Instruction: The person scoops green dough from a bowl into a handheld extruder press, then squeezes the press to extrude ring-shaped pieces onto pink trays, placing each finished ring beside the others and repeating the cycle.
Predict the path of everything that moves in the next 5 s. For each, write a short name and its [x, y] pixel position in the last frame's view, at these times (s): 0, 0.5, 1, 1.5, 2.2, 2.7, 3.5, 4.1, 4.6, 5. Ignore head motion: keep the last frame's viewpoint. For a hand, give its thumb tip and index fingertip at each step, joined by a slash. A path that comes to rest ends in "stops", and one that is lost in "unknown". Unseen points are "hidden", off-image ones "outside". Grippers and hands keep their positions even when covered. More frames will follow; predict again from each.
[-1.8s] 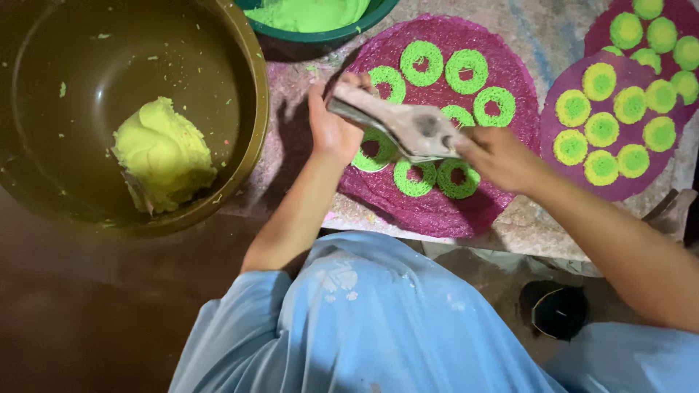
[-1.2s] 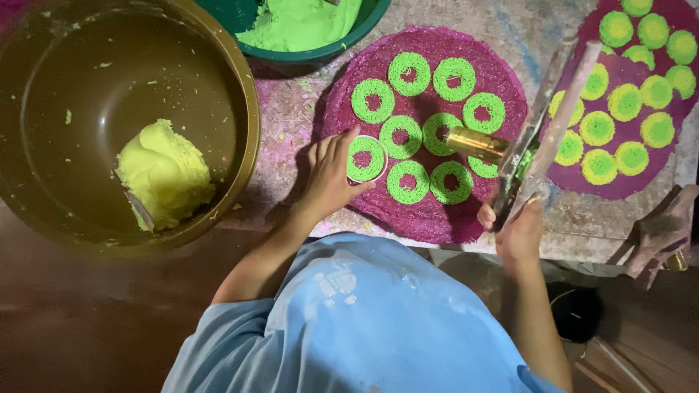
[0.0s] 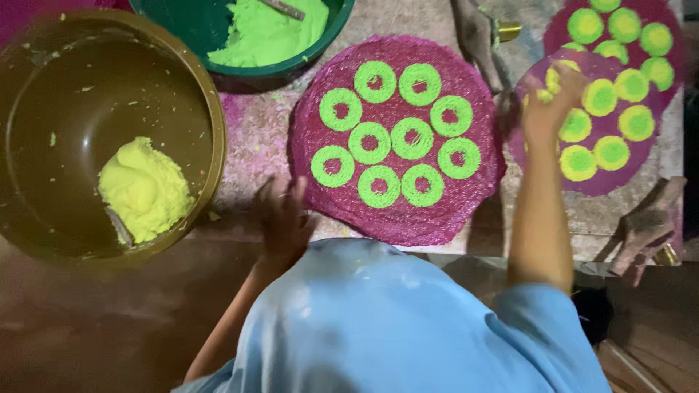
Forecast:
wooden extruder press with yellow dough: [650, 229] [650, 229] [674, 209] [340, 155] [312, 135] [369, 110] [160, 188] outside outside outside
spatula with yellow dough: [119, 226] [119, 226] [119, 226] [119, 226] [119, 226] [119, 226] [119, 226] [119, 226] [119, 226] [100, 203]
left hand: [318, 215]/[298, 181] [324, 208]/[309, 170] [327, 169]/[316, 129] [261, 76]/[284, 79] [238, 74]/[251, 92] [310, 40]/[316, 61] [214, 204]/[213, 169] outside outside outside
right hand: [529, 73]/[557, 53] [584, 241]/[654, 270] [634, 223]/[657, 217] [380, 165]/[381, 201] [348, 152]/[356, 162] [399, 128]/[407, 132] [229, 215]/[252, 168] [19, 300]/[59, 273] outside [71, 187]/[52, 175]

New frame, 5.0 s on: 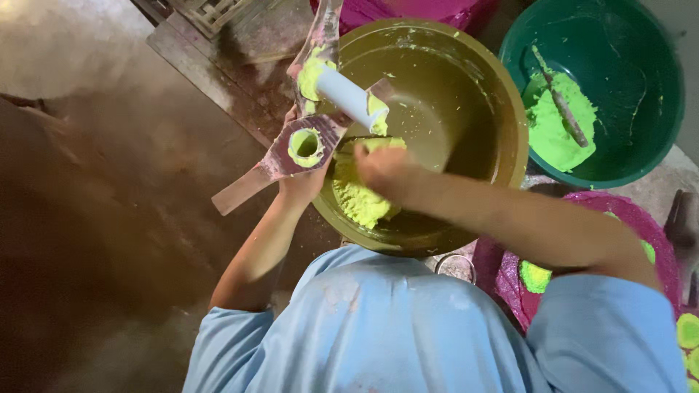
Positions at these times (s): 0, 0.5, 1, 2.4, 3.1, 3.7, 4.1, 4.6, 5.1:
wooden extruder press with yellow dough: [309, 136] [304, 133] [325, 138] [373, 150] [330, 111] [267, 77] [529, 279] outside outside
spatula with yellow dough: [354, 178] [354, 149] [414, 198] [398, 168] [388, 163] [363, 184] [366, 201] [369, 223] [369, 223]
left hand: [335, 138]/[322, 118] [330, 139]/[319, 118] [346, 144]/[341, 114] [375, 167]/[379, 123] [358, 118]/[357, 88] [300, 103]/[298, 90] [487, 295]/[508, 254] outside outside
right hand: [382, 175]/[372, 153] [372, 156]/[383, 156] [437, 208]/[427, 203] [427, 190]/[426, 180] [408, 180]/[398, 158] [383, 194]/[370, 163] [691, 291]/[689, 207] outside outside

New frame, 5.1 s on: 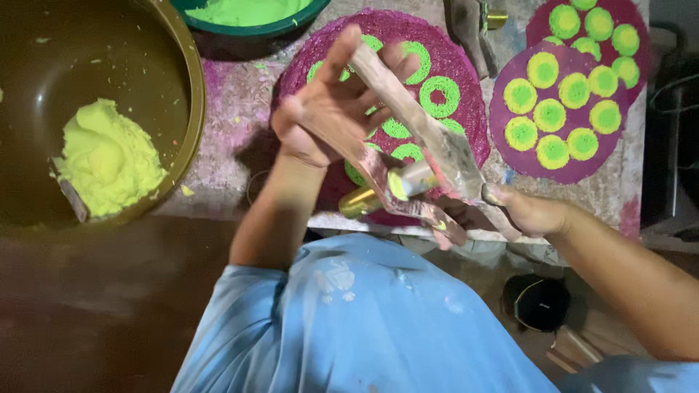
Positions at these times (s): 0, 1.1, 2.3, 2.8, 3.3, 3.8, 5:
wooden extruder press with yellow dough: [426, 164] [389, 131] [458, 138] [443, 141] [440, 84] [424, 75] [479, 61]
left hand: [286, 107]/[358, 28] [302, 48]/[322, 48] [374, 41]/[402, 21] [378, 60]/[391, 67] outside outside outside
right hand: [498, 191]/[442, 215] [441, 168]/[410, 187] [515, 174]/[474, 183] [481, 172]/[465, 202] [478, 115]/[464, 152] [454, 107]/[450, 133] [521, 93]/[503, 127]

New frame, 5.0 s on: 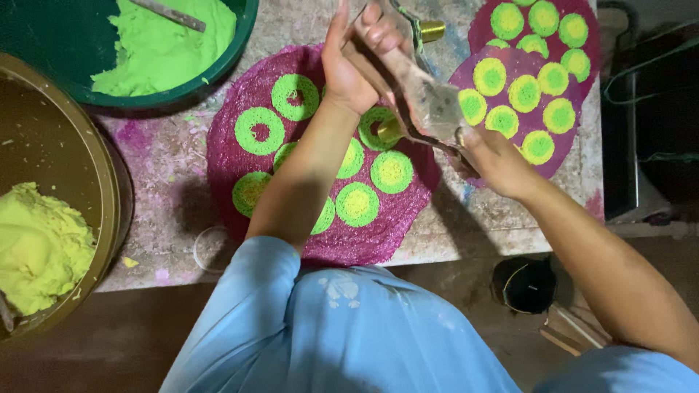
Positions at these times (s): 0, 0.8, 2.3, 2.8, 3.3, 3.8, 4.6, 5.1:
wooden extruder press with yellow dough: [421, 104] [390, 68] [311, 55] [276, 89] [272, 90] [296, 61] outside outside
left hand: [339, 4]/[367, 23] outside outside [168, 13]/[186, 41] [157, 6]/[184, 29] [253, 126]/[233, 89] [183, 222]/[185, 200] [207, 191]/[206, 165]
right hand: [469, 130]/[458, 159] [423, 95]/[422, 123] [344, 77]/[353, 88] [306, 110]/[319, 115] [309, 108]/[321, 116] [334, 100]/[339, 119] outside [433, 153]/[437, 143]

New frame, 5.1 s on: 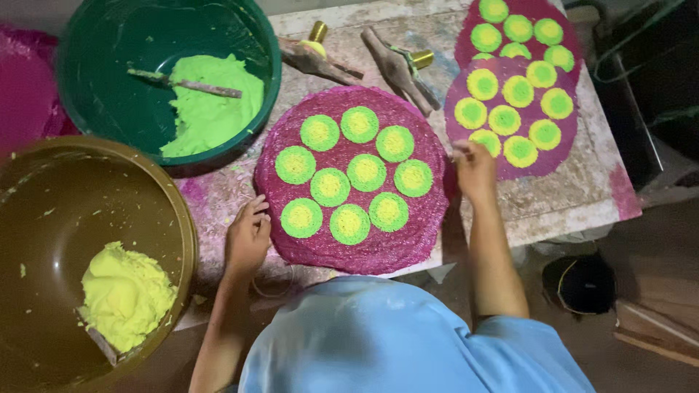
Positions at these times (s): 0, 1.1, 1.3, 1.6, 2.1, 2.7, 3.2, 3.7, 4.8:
wooden extruder press with green dough: [399, 68] [399, 68] [399, 68] [399, 68] [399, 68] [399, 68] [399, 68] [399, 68] [327, 122]
thin white ring mold: [273, 278] [273, 278] [273, 278] [273, 278] [273, 278] [273, 278] [286, 258] [305, 219] [339, 201]
round pink mesh tray with dough rings: [352, 178] [359, 168] [357, 167] [423, 155] [544, 159] [555, 140] stops
empty round pink mesh tray: hidden hidden hidden [398, 185] [398, 185] [398, 185] [367, 174] [373, 165] [383, 164]
left hand: [266, 218]/[262, 197] [282, 176]/[273, 176] [294, 166]/[290, 168] [376, 131]/[369, 129] [520, 120]/[517, 109] [280, 246]/[270, 235] [268, 265]/[259, 263] [285, 223]/[282, 219] [316, 198]/[275, 147]
right hand: [455, 151]/[457, 142] [439, 134]/[443, 131] [443, 133]/[444, 131] [540, 136]/[540, 131] [666, 186]/[671, 180] [431, 90]/[430, 81] [378, 99]/[378, 89] [398, 97]/[391, 83] [390, 146]/[379, 148]

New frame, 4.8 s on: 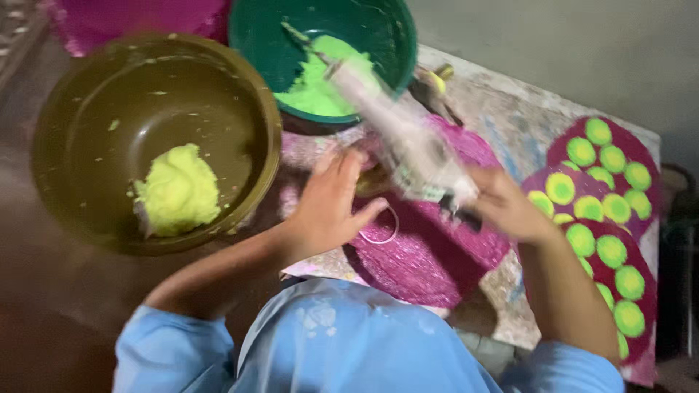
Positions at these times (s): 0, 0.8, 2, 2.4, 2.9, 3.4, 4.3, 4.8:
wooden extruder press with green dough: [415, 153] [162, 192] [222, 52] [225, 55] [231, 50] [237, 27] [232, 32] [240, 25]
spatula with green dough: [311, 49] [311, 49] [310, 26] [291, 58] [286, 31] [279, 22] [235, 20] [256, 51]
left hand: [377, 207]/[370, 149] [122, 195]/[151, 183] [222, 87]/[227, 79] [229, 92]/[234, 83] [247, 76]/[211, 6] [253, 55]/outside [246, 51]/[223, 1] [243, 39]/outside
right hand: [461, 201]/[447, 197] [279, 254]/[293, 232] [348, 74]/[342, 58] [327, 96]/[321, 72] [320, 66]/[310, 44] [321, 67]/[308, 40] [295, 79]/[278, 41] [291, 91]/[283, 65]

